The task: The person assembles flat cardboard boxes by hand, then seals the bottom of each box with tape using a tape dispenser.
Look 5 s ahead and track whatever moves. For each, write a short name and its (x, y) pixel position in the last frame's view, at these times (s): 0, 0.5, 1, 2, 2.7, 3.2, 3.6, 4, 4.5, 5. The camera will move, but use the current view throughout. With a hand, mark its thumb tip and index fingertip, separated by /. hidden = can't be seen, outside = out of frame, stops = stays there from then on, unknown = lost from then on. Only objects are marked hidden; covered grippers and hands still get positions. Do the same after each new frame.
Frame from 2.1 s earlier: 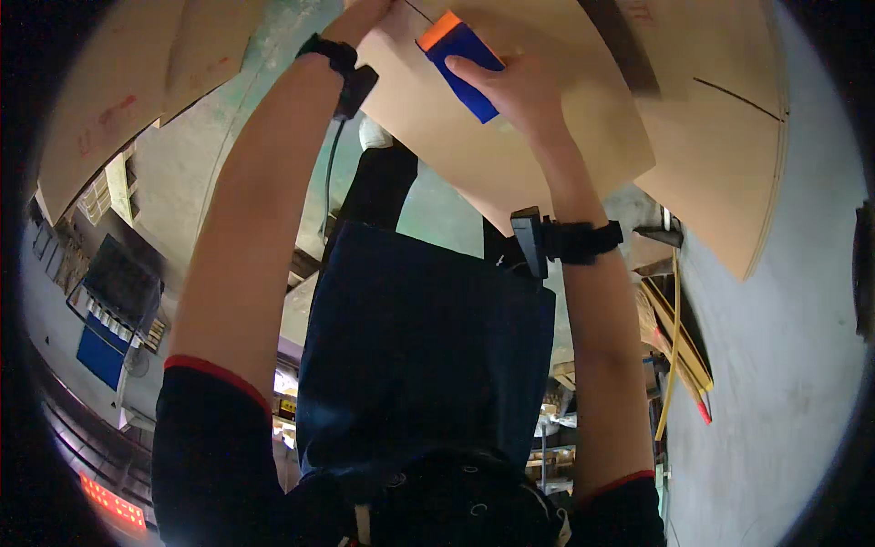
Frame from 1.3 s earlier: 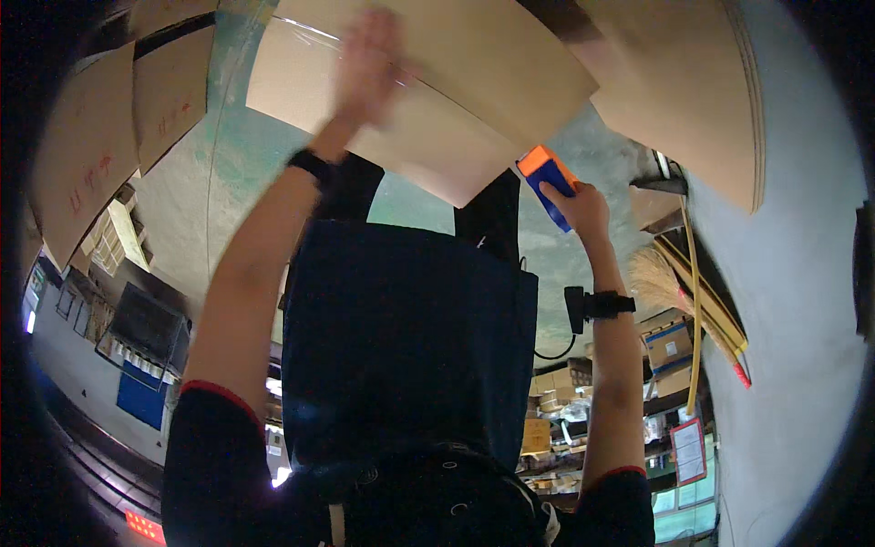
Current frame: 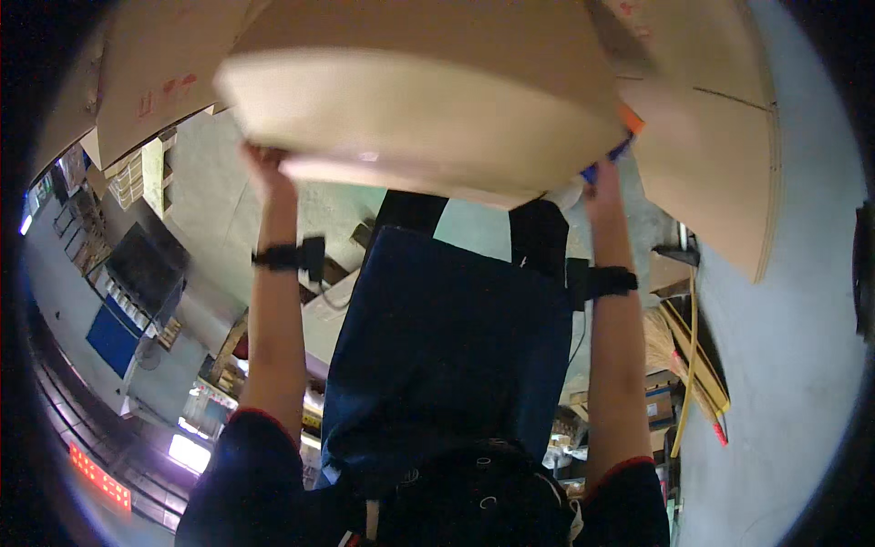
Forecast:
blue and orange tape dispenser: (618, 137) (466, 103) (665, 235) (694, 240) (670, 284) (576, 111) (601, 121) (694, 134) (609, 125) (575, 181)
brown cardboard box: (424, 103) (315, 112) stops
brown cardboard box: (704, 130) (704, 130) (719, 151) (624, 138) (543, 152) (520, 144) (550, 127) (538, 123) (529, 129) (534, 121)
left hand: (242, 144)/(262, 129) (256, 157)/(277, 140) (714, 154)/(735, 134) (532, 19)/outside (492, 116)/(502, 59) (469, 165)/(481, 125) (488, 146)/(519, 91) (515, 122)/(466, 56) (523, 135)/(538, 79) (533, 94)/(547, 107)
right hand: (591, 151)/(587, 148) (448, 128)/(456, 128) (640, 246)/(639, 244) (663, 251)/(689, 245) (637, 280)/(652, 278) (552, 133)/(582, 124) (585, 153)/(615, 120) (665, 140)/(694, 136) (597, 143)/(604, 139) (578, 187)/(578, 184)

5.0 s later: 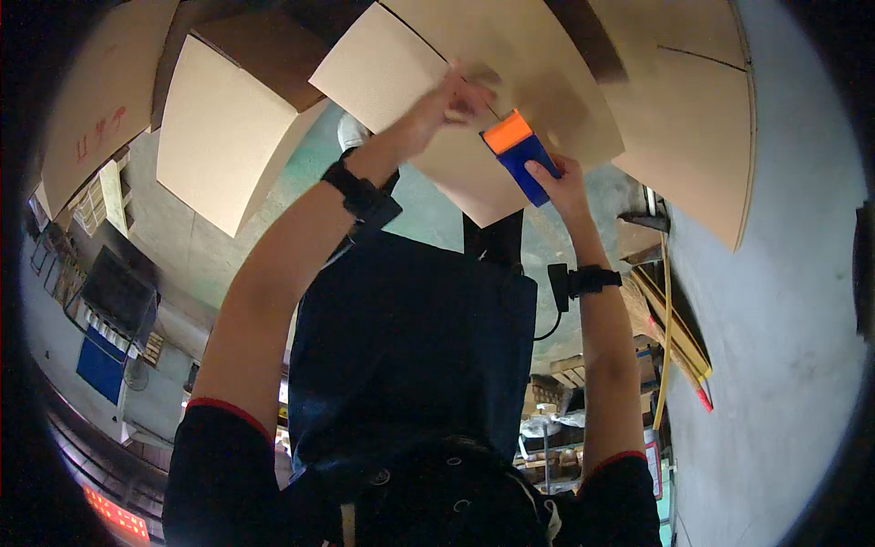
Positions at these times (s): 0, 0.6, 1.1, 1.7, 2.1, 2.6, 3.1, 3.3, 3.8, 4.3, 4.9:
blue and orange tape dispenser: (521, 156) (399, 54) (454, 86) (557, 223) (554, 194) (587, 185) (579, 72) (164, 135) (580, 207) (627, 259) (736, 230)
brown cardboard box: (465, 96) (451, 101) (488, 106) (523, 128) (500, 121) (507, 118) (97, 378) (152, 218) stops
brown cardboard box: (688, 116) (688, 116) (688, 116) (688, 116) (688, 116) (688, 116) (688, 116) (688, 116) (688, 116) (683, 133) (647, 131)
left hand: (463, 67)/(483, 79) outside (391, 4)/outside (528, 208)/(568, 176) (538, 199)/(556, 191) outside (143, 392)/(133, 370) (213, 329)/(223, 313) (291, 184)/(287, 166) (729, 122)/(760, 119) (677, 118)/(697, 89)
right hand: (523, 164)/(525, 159) (411, 69)/(439, 64) (444, 103)/(475, 87) (559, 231)/(565, 238) (535, 194)/(550, 207) (561, 189)/(568, 168) (490, 185)/(489, 148) (159, 203)/(185, 166) (552, 238)/(541, 225) (608, 294)/(607, 283) (702, 234)/(731, 233)

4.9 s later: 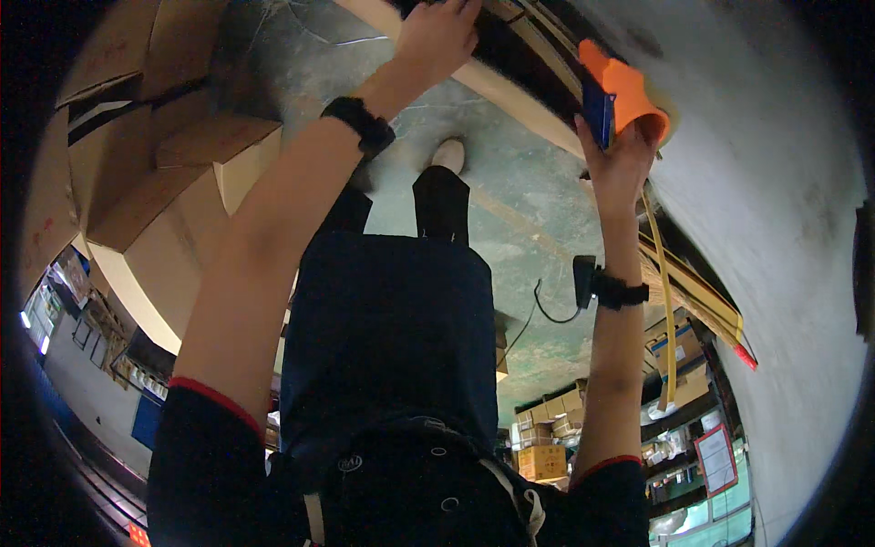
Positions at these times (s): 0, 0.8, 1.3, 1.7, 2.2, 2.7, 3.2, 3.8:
blue and orange tape dispenser: (618, 98) (516, 167) (449, 155) (380, 78) (371, 31) (410, 60) (370, 95) (392, 128)
brown cardboard box: (513, 68) (372, 130) (380, 138) (366, 134) (364, 107) (353, 117) stops
left hand: (469, 31)/outside (236, 106)/(232, 77) (341, 127)/(329, 76) (306, 172)/(309, 145) (314, 125)/(303, 79) (326, 122)/(270, 95) (340, 117)/(324, 76) (339, 97)/(362, 108)
right hand: (572, 124)/(616, 106) (462, 171)/(482, 170) (427, 177)/(445, 152) (363, 108)/(383, 83) (354, 83)/(388, 37) (365, 91)/(402, 68) (368, 101)/(383, 112) (396, 137)/(405, 131)

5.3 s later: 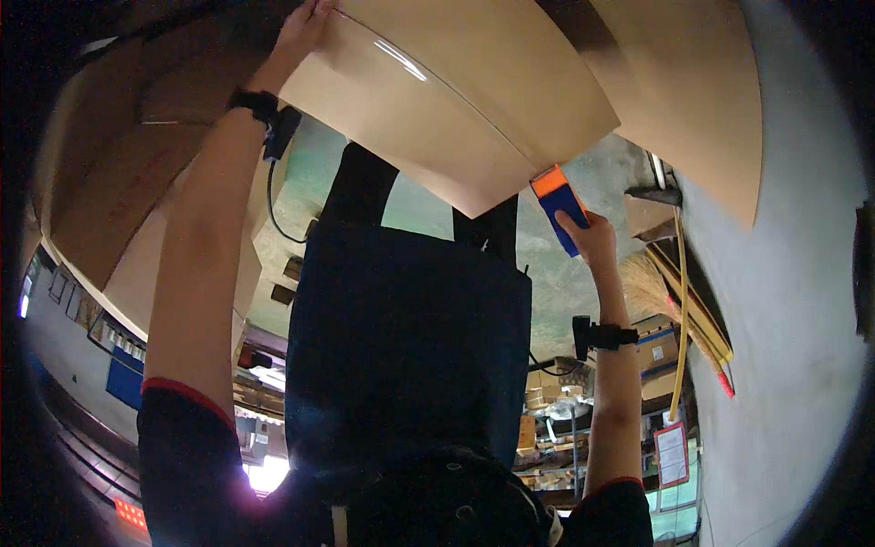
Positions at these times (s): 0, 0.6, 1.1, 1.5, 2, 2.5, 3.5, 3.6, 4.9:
blue and orange tape dispenser: (562, 208) (564, 213) (537, 154) (612, 228) hidden (100, 373) (687, 262) (690, 255) (664, 259)
brown cardboard box: (451, 96) (456, 94) (409, 89) (452, 106) (121, 502) (110, 386) stops
brown cardboard box: (684, 96) (684, 96) (684, 96) (684, 96) (684, 96) (684, 96) (748, 152) (750, 151) (514, 127)
left hand: outside (525, 182)/(560, 162) (424, 26)/(411, 2) (228, 71)/(188, 59) (185, 523)/(171, 506) (254, 360)/(248, 349) (694, 73)/(726, 59) (695, 82)/(724, 65) (325, 60)/(314, 6)
right hand: (553, 210)/(569, 217) (556, 214)/(570, 225) (549, 172)/(550, 185) (617, 199)/(603, 184) unknown

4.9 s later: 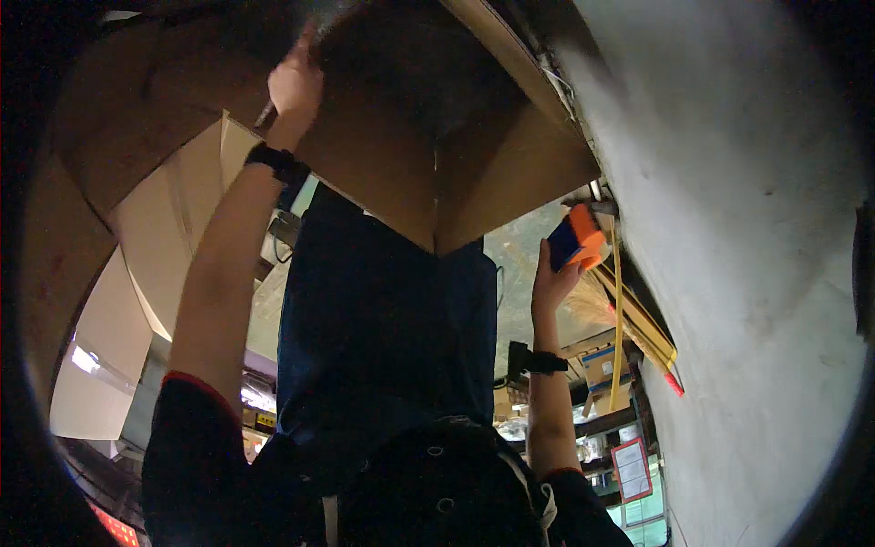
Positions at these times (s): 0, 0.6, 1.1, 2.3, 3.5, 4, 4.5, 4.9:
blue and orange tape dispenser: (576, 239) (452, 101) (457, 70) (443, 139) (369, 64) (507, 199) (517, 209) (510, 189)
brown cardboard box: (437, 123) (397, 125) (416, 104) (409, 95) (418, 94) (426, 105) (419, 110) (431, 109)
left hand: (311, 68)/(312, 25) (369, 121)/(374, 70) (343, 140)/(353, 96) (410, 97)/(410, 53) (327, 29)/(328, 20) (361, 23)/(356, 3) (485, 187)/(512, 167) (475, 124)/(493, 110)
right hand: (542, 244)/(567, 239) (420, 128)/(458, 105) (429, 113)/(467, 78) (444, 145)/(451, 143) (357, 69)/(390, 75) (502, 203)/(522, 212) (512, 213)/(526, 224) (501, 184)/(502, 203)

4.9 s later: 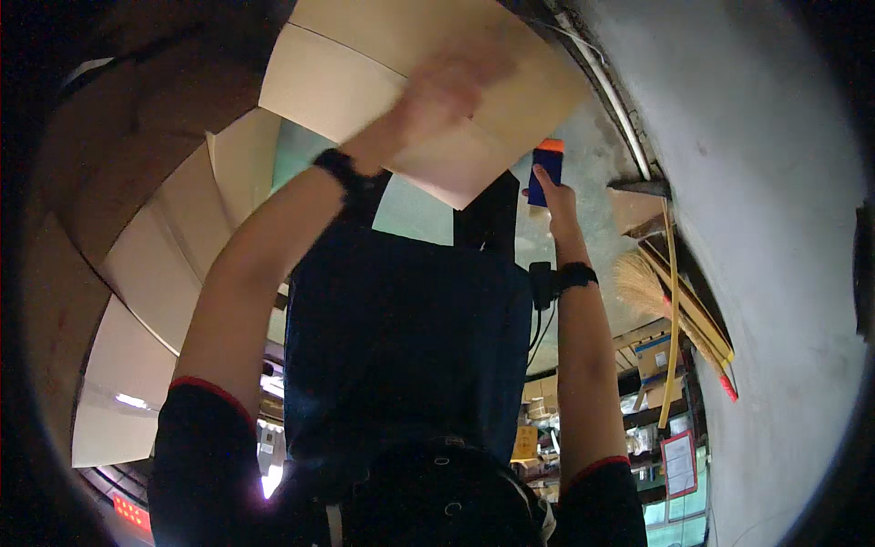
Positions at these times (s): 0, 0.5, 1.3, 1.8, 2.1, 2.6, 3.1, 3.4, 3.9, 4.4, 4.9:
blue and orange tape dispenser: (545, 172) (651, 230) (661, 6) (254, 301) (223, 391) (203, 348) (163, 339) (147, 303) (120, 269) (115, 226) (121, 177)
brown cardboard box: (424, 89) (419, 113) (265, 398) (311, 470) (347, 462) (347, 437) (248, 448) (197, 413) (177, 373) (202, 358) (202, 364)
left hand: (484, 99)/(504, 79) (207, 187)/(202, 118) (243, 422)/(245, 391) (340, 492)/(335, 481) (367, 479)/(366, 472) (369, 469)/(374, 459) (275, 482)/(276, 474) (214, 443)/(217, 437) (194, 402)/(197, 397) (208, 392)/(210, 385) (192, 402)/(195, 395)
right hand: (533, 168)/(539, 190) (632, 240)/(647, 208) outside (256, 316)/(275, 289) (218, 394)/(231, 388) (201, 355)/(208, 348) (155, 343)/(163, 342) (137, 306)/(143, 303) (117, 274)/(121, 268) (119, 235)/(121, 225) (126, 182)/(124, 174)

